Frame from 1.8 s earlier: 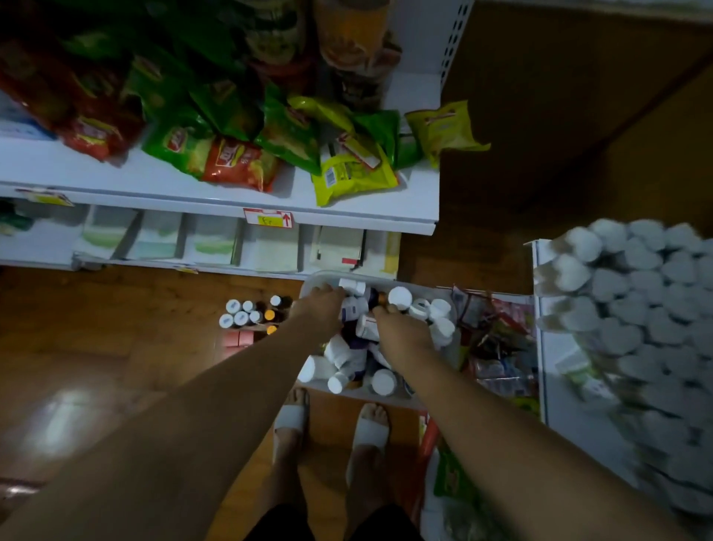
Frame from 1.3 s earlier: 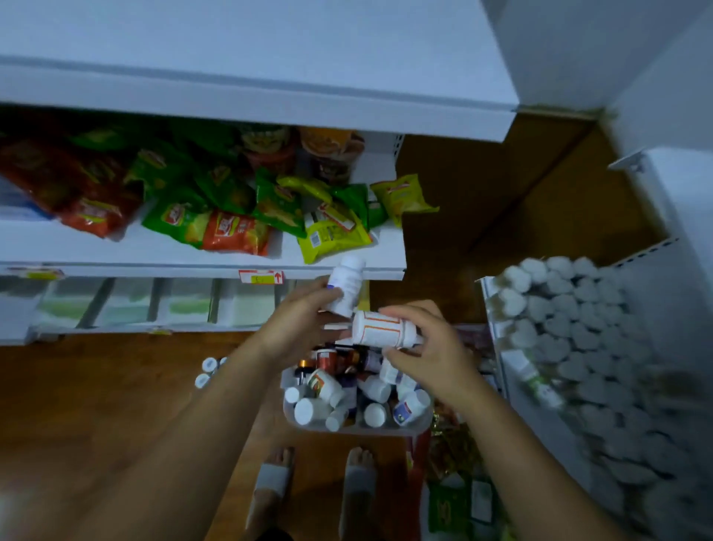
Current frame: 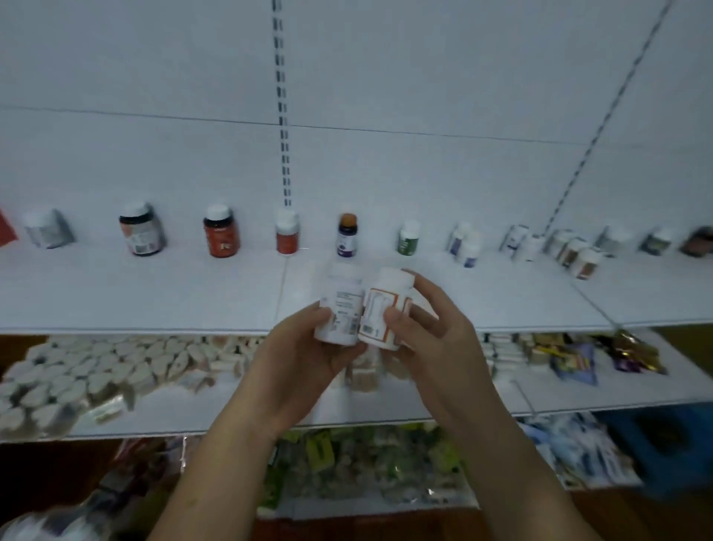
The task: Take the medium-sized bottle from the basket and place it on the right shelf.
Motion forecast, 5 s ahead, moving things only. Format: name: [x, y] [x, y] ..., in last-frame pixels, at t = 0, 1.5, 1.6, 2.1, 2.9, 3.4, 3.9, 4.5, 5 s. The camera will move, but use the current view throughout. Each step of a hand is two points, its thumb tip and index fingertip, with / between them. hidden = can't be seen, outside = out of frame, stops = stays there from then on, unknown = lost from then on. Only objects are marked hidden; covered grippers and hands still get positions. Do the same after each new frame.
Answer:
white bottle with blue stripe and barcode cap: [341, 307] [587, 278] [594, 282] [600, 278] [555, 254] [555, 253] [561, 252] [568, 251] [603, 241]
white bottle with orange label: [385, 308] [636, 289] [636, 292] [615, 274] [608, 272] [617, 272] [589, 242] [600, 236] [600, 236]
left hand: [331, 312]/[362, 296] [588, 275]/[582, 262] [590, 281]/[588, 265] [593, 281]/[583, 269] [553, 266]/[538, 245] [549, 266]/[539, 245] [560, 265]/[536, 243] [565, 265]/[546, 242] [530, 257]/[492, 229]
right hand: [388, 313]/[397, 275] [634, 291]/[634, 276] [629, 299]/[633, 280] [609, 284]/[616, 265] [602, 282]/[609, 264] [610, 283]/[616, 266] [586, 252]/[586, 242] [621, 253]/[616, 237] [550, 259]/[527, 224]

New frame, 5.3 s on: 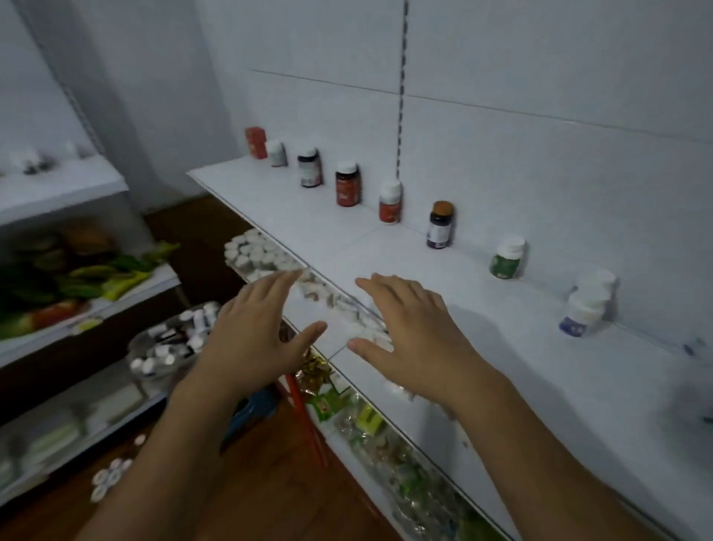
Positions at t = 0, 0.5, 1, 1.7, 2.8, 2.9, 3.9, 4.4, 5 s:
white bottle with blue and red label: hidden hidden hidden hidden [148, 189] [159, 185] [382, 309] [573, 401] [561, 337]
white bottle with blue and red label: hidden hidden hidden [208, 326] [165, 185] [173, 181] [418, 343] [631, 460] [603, 363]
left hand: [325, 321]/[299, 265] [93, 321]/[79, 288] [104, 314]/[87, 300] [191, 317]/[193, 307] [136, 188]/[149, 175] [148, 183]/[161, 169] [371, 293]/[416, 271] [573, 396]/[619, 360] [557, 349]/[577, 313]
right hand: [347, 335]/[358, 274] [131, 320]/[141, 278] [160, 302]/[169, 284] [200, 319]/[202, 304] [159, 172]/[168, 180] [166, 166]/[177, 175] [414, 363]/[449, 333] [610, 474]/[681, 459] [585, 369]/[623, 350]

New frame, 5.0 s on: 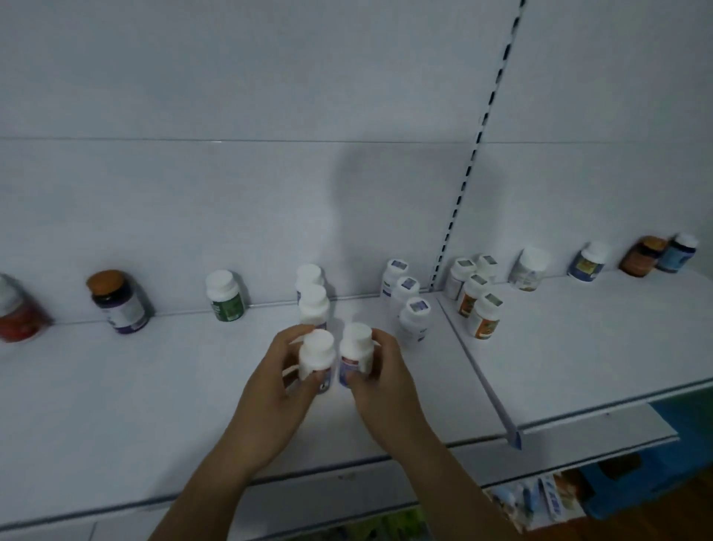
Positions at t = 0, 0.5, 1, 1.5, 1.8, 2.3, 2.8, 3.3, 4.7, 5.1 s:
white bottle with blue and red label: [317, 359] [322, 334] stops
white bottle with blue and red label: [355, 354] [346, 291] [338, 284] stops
left hand: [321, 372]/[315, 330] [321, 347]/[311, 312] [327, 342]/[315, 307] [330, 348]/[309, 305] [317, 358]/[302, 324] [315, 360]/[311, 319] [280, 377]/[251, 331] outside outside outside
right hand: [348, 367]/[360, 333] [338, 307]/[350, 278] [338, 299]/[346, 271] [348, 302]/[348, 276] [353, 365]/[334, 335] [347, 369]/[333, 341] [337, 391]/[331, 352] outside outside outside

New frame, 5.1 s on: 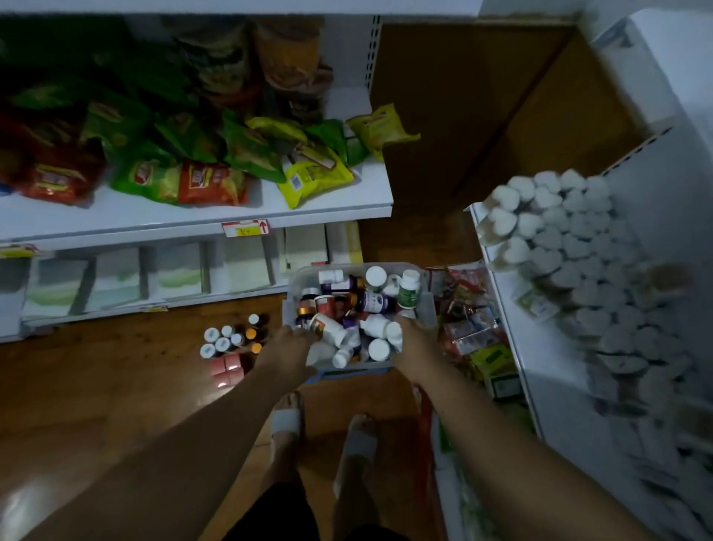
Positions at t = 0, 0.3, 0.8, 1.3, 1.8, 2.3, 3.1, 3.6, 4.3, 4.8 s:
white bottle with blue and red label: [320, 352] [318, 348] [331, 272] [433, 171] outside hidden hidden hidden hidden hidden
white bottle with blue and red label: [396, 336] [394, 334] [400, 316] [521, 217] hidden hidden hidden hidden hidden hidden
left hand: [316, 371]/[316, 338] [316, 357]/[315, 340] [314, 273]/[313, 275] [414, 171]/[456, 153] unknown
right hand: [394, 355]/[396, 317] [394, 341]/[391, 325] [399, 312]/[398, 313] [571, 163]/[531, 174] unknown

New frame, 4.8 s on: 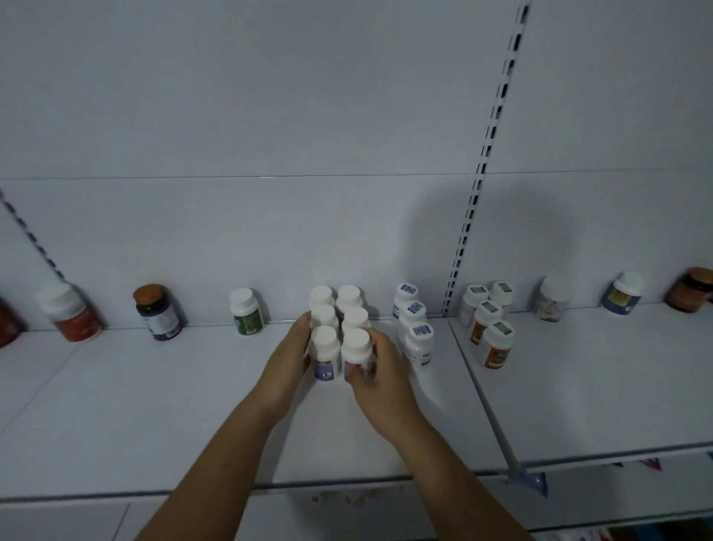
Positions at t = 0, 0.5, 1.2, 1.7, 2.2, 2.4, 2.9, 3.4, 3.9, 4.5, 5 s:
left hand: [312, 320]/[331, 313] [317, 331]/[328, 313] [296, 328]/[272, 294] [123, 535]/[35, 475] unknown
right hand: [346, 362]/[357, 330] [346, 360]/[355, 326] [339, 369]/[352, 311] [149, 532]/[138, 419] outside unknown

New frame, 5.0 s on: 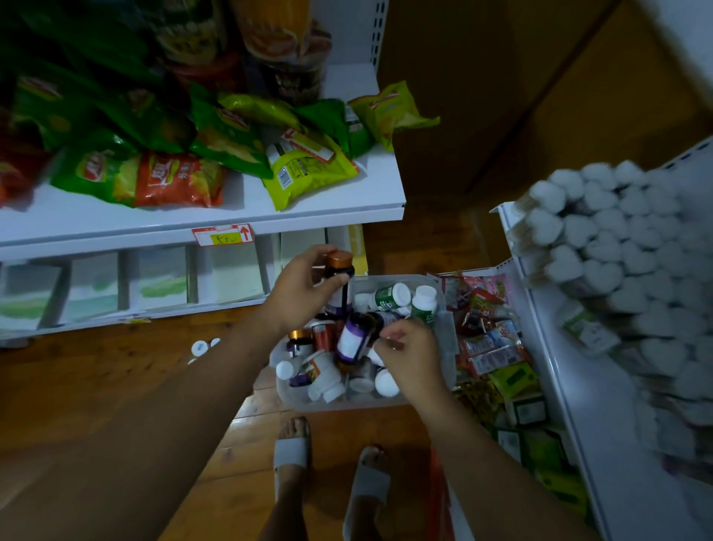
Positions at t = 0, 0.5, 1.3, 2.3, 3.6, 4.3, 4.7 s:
dark purple bottle with orange cap: [338, 283] [320, 288] hidden hidden hidden hidden hidden
dark purple bottle with orange cap: [355, 339] [339, 329] hidden hidden hidden hidden hidden
left hand: [345, 276]/[336, 250] [315, 270]/[310, 254] unknown
right hand: [378, 348]/[380, 337] [327, 337]/[343, 311] unknown

